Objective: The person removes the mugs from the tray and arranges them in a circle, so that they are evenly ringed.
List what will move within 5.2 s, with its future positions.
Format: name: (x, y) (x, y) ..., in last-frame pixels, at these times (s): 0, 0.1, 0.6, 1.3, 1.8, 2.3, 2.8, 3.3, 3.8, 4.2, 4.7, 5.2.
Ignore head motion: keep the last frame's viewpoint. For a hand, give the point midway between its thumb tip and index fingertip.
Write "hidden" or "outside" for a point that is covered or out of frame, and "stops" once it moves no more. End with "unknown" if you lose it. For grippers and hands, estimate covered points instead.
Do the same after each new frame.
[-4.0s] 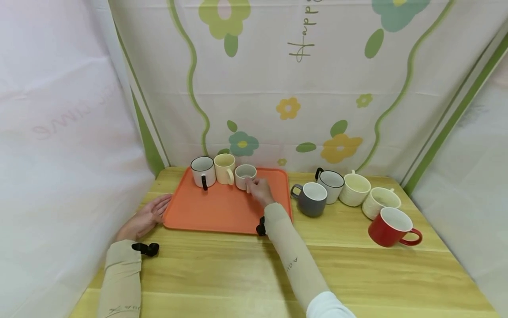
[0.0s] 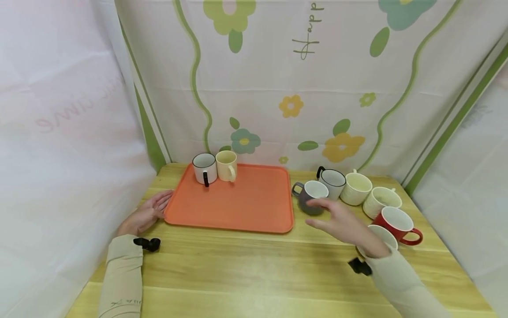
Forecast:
tall pale yellow mug: (226, 165) (226, 165) (226, 165) (226, 165) (231, 173) (236, 190) (263, 196) (309, 211) (341, 227) (346, 236) stops
right hand: (307, 214) (292, 207) (244, 182) (230, 175) (231, 184) (236, 192) (263, 202) (310, 221) (338, 239) (344, 246) (345, 247) (355, 250)

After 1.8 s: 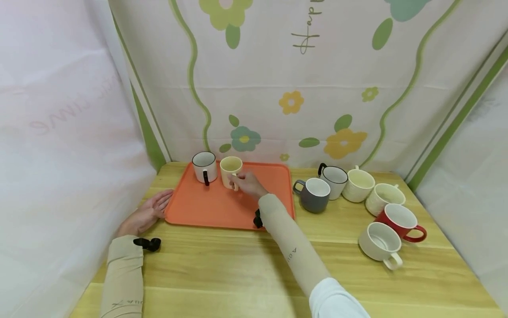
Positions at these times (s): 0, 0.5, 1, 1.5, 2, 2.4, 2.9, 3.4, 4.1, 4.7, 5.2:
tall pale yellow mug: (231, 171) (236, 189) (263, 195) (310, 210) (343, 226) (348, 235) stops
right hand: (232, 183) (236, 191) (264, 200) (311, 220) (340, 238) (347, 245) (347, 246) (358, 249) (252, 206) (206, 180) (199, 180)

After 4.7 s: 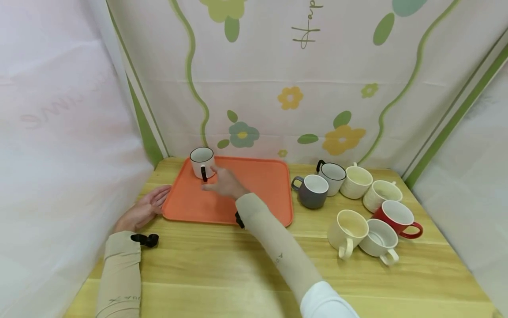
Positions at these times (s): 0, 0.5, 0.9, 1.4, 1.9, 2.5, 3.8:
white mug with black rim and handle: (202, 163) (202, 163) (204, 171) (208, 190) (230, 190) (281, 194) (320, 214)
right hand: (204, 177) (197, 176) (202, 187) (210, 205) (232, 200) (276, 212) (305, 223)

